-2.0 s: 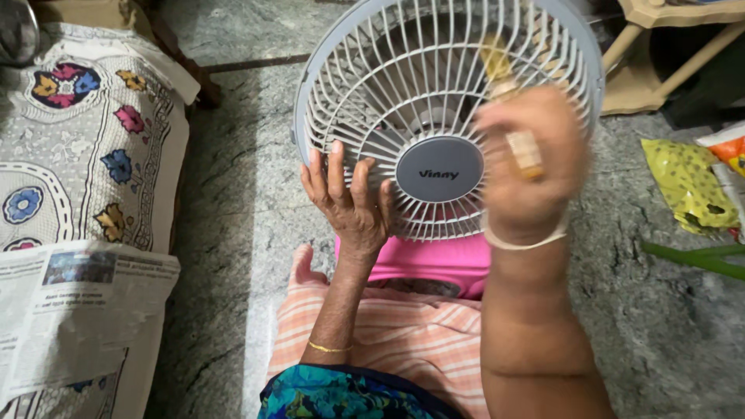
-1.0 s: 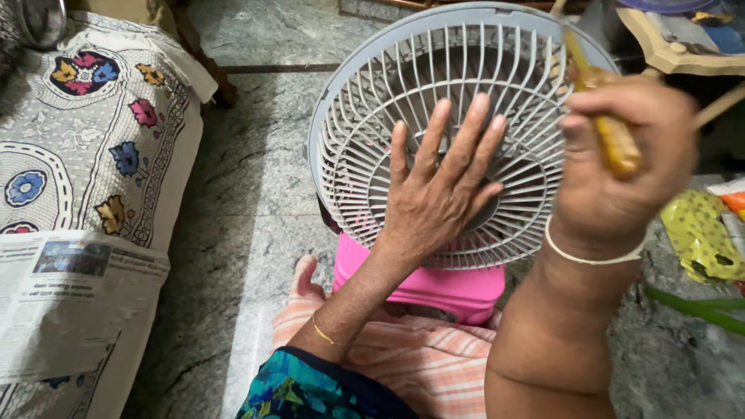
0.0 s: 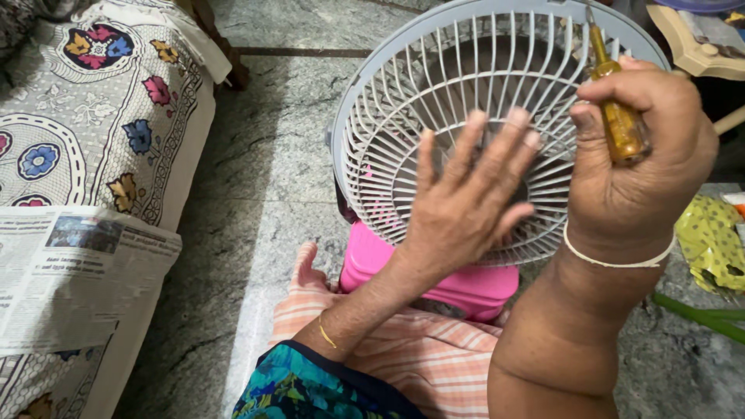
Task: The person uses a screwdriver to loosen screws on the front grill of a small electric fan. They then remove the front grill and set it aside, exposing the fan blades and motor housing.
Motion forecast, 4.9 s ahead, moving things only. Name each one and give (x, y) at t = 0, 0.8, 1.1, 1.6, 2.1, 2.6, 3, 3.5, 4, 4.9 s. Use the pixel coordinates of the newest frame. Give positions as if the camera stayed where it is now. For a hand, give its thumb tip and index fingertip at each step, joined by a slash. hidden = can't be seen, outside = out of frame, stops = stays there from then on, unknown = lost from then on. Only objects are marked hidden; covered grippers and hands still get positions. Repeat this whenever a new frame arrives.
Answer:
yellow-handled screwdriver: (613, 95) (619, 101) (620, 106) (628, 138) (510, 133) (484, 158) (613, 119) (526, 155) (600, 135) (482, 159)
left hand: (534, 208)/(528, 138) (474, 169)/(486, 147) (445, 157)/(453, 123) (407, 122)/(381, 77) (411, 123)/(393, 81) (412, 124)/(389, 82) (412, 125)/(390, 83) (417, 126)/(393, 84) (401, 119)/(392, 82) (362, 111)/(384, 88)
right hand: (573, 126)/(596, 111) (575, 127)/(601, 112) (576, 130)/(600, 113) (595, 144)/(606, 135) (488, 136)/(501, 127) (456, 146)/(475, 141) (644, 108)/(644, 112) (506, 157)/(521, 149) (570, 137)/(585, 135) (462, 165)/(470, 158)

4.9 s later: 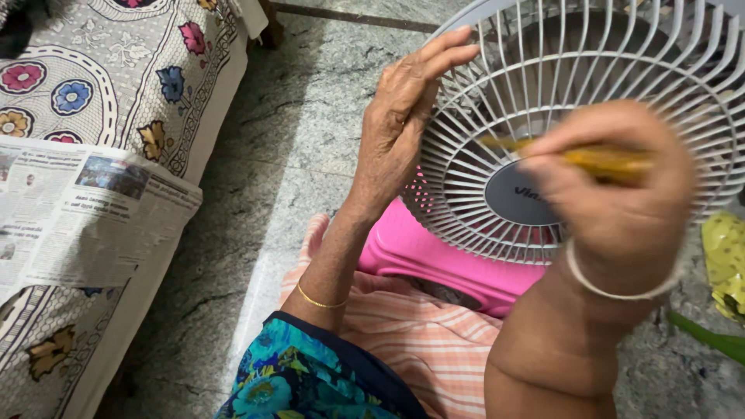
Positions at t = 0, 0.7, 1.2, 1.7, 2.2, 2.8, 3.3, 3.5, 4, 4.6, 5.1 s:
yellow-handled screwdriver: (570, 155) (512, 169) (655, 170) (552, 212) (634, 246) (672, 233) (649, 217) (629, 191) (502, 94) (455, 78) (447, 110)
small white cloth scrap: hidden hidden hidden hidden hidden hidden hidden (674, 277) (648, 233) (628, 225) (594, 217)
left hand: (432, 86)/(464, 62) (429, 81)/(457, 67) (486, 120)/(457, 53) (489, 108)/(458, 48) (487, 105)/(461, 55) (513, 108)/(493, 49) (600, 229)/(652, 187) (581, 198)/(608, 150) (486, 121)/(497, 84) (463, 96)/(469, 74) (461, 85)/(462, 57)
right hand: (545, 158)/(554, 152) (491, 186)/(503, 178) (617, 168)/(647, 167) (543, 213)/(559, 213) (640, 239)/(658, 246) (687, 253)/(686, 237) (741, 278)/(696, 251) (708, 260)/(711, 247) (649, 229)/(662, 224) (618, 228)/(639, 208) (600, 225)/(611, 217)

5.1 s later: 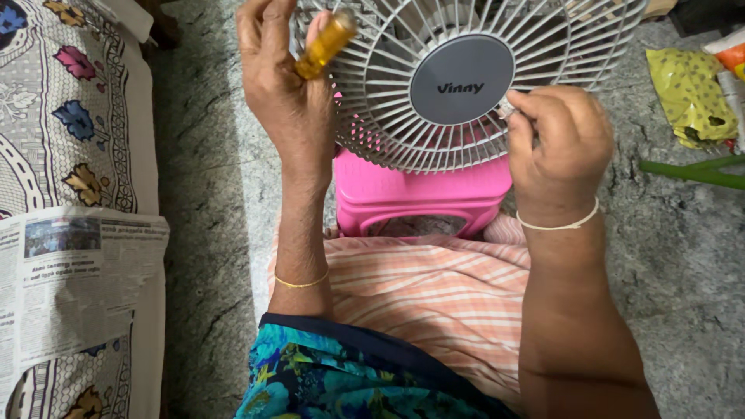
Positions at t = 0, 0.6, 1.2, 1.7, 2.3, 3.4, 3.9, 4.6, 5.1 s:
yellow-handled screwdriver: (317, 56) (324, 57) (325, 60) (321, 62) (325, 78) (333, 76) (337, 79) stops
small white cloth scrap: (505, 109) (508, 116) (517, 113) (505, 130) (480, 47) (441, 112) (449, 24) outside outside
left hand: (318, 22)/outside (331, 19)/outside (331, 20)/outside (330, 21)/(315, 5) (330, 35)/(320, 15) (333, 34)/(319, 5) (335, 36)/(322, 9) stops
right hand: (515, 115)/(518, 104) (515, 126)/(525, 120) (522, 117)/(527, 117) (507, 133)/(516, 134) (481, 58)/(487, 48) (444, 114)/(445, 117) (458, 24)/(461, 12) outside outside

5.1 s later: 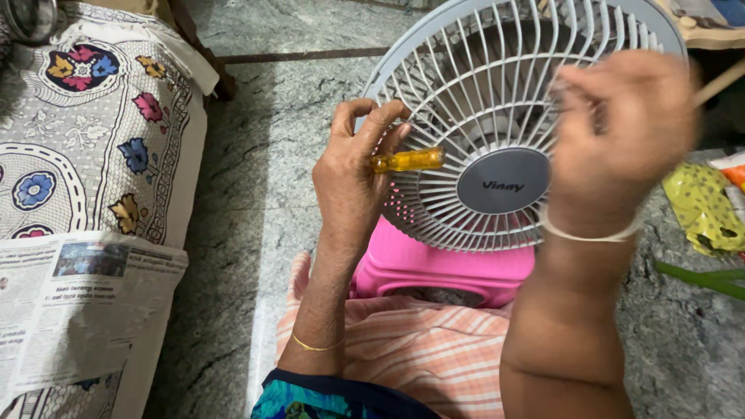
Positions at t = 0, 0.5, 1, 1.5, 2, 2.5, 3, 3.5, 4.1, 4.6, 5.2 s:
yellow-handled screwdriver: (399, 162) (395, 161) (392, 162) (391, 160) (384, 163) (391, 162) (392, 174) (538, 145) (489, 155) (514, 163) (461, 170)
small white cloth scrap: (556, 88) (638, 109) (630, 100) (623, 92) (543, 128) (464, 164) (384, 200) (513, 170) (476, 176) (495, 181) (496, 184)
right hand: (564, 82)/(563, 81) (641, 132)/(654, 121) (498, 135)/(489, 130) (624, 111)/(623, 96) (396, 193)/(395, 190) (474, 181)/(476, 170) (395, 199)/(395, 163) (531, 163)/(554, 144) (488, 171)/(508, 148) (510, 174)/(528, 153) (463, 183)/(476, 178)

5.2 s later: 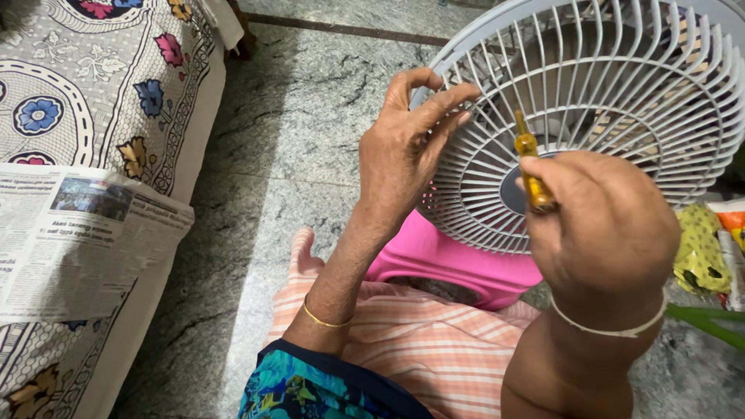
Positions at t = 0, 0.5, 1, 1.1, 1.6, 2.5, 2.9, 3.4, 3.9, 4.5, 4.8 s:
yellow-handled screwdriver: (531, 163) (582, 170) (636, 171) (614, 179) (563, 219) (461, 136) (499, 147) (503, 162) (478, 152) (467, 150) (464, 146)
small white cloth scrap: (562, 184) (562, 187) (606, 197) (589, 204) (651, 187) outside (595, 152) (566, 167) (689, 127) hidden hidden
left hand: (467, 119)/(473, 89) (465, 116)/(470, 87) (451, 106)/(458, 77) (487, 135)/(494, 98) (573, 240)/(586, 170) (481, 145)/(484, 124) (517, 155)/(516, 133) (538, 171)/(527, 169) (489, 149)/(509, 131) (485, 125)/(493, 99) (473, 125)/(492, 83)
right hand: (528, 177)/(548, 173) (580, 187)/(619, 175) (635, 184)/(665, 166) (615, 191)/(640, 170) (559, 225)/(594, 167) outside (607, 153)/(626, 144) (570, 169)/(582, 157) (676, 130)/(693, 127) (684, 128)/(688, 132) (741, 144)/(735, 146)

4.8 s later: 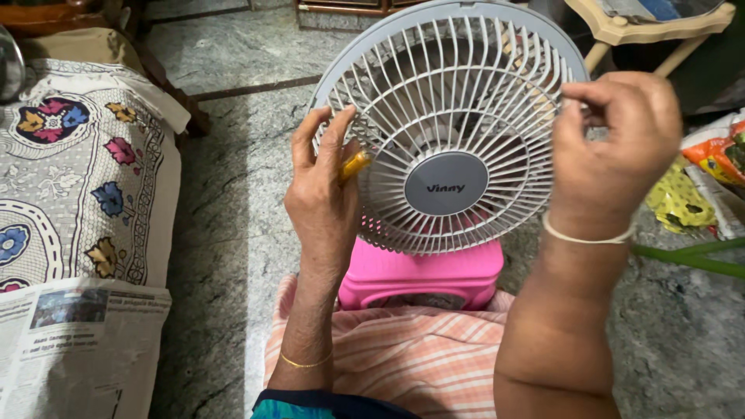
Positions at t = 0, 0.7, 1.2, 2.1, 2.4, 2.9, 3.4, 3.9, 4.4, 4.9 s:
yellow-handled screwdriver: (352, 166) (359, 167) (362, 167) (361, 168) (360, 164) (365, 166) (365, 168) (373, 168) (379, 159) (316, 157)
left hand: (357, 146)/(349, 110) (355, 145)/(352, 108) (359, 145)/(355, 109) (354, 143)/(351, 110) (353, 143)/(350, 107) (357, 147)/(353, 109) (359, 146)/(356, 109) (367, 156)/(355, 109) (358, 161)/(363, 109) (312, 158)/(306, 112)
right hand: (575, 95)/(567, 98) (595, 78)/(600, 70) (592, 121)/(601, 115) (590, 135)/(588, 125) (586, 128)/(587, 118) (588, 88)/(603, 80) (587, 132)/(596, 121) (599, 94)/(605, 73) (590, 48)/(565, 18) (370, 70)/(347, 63)

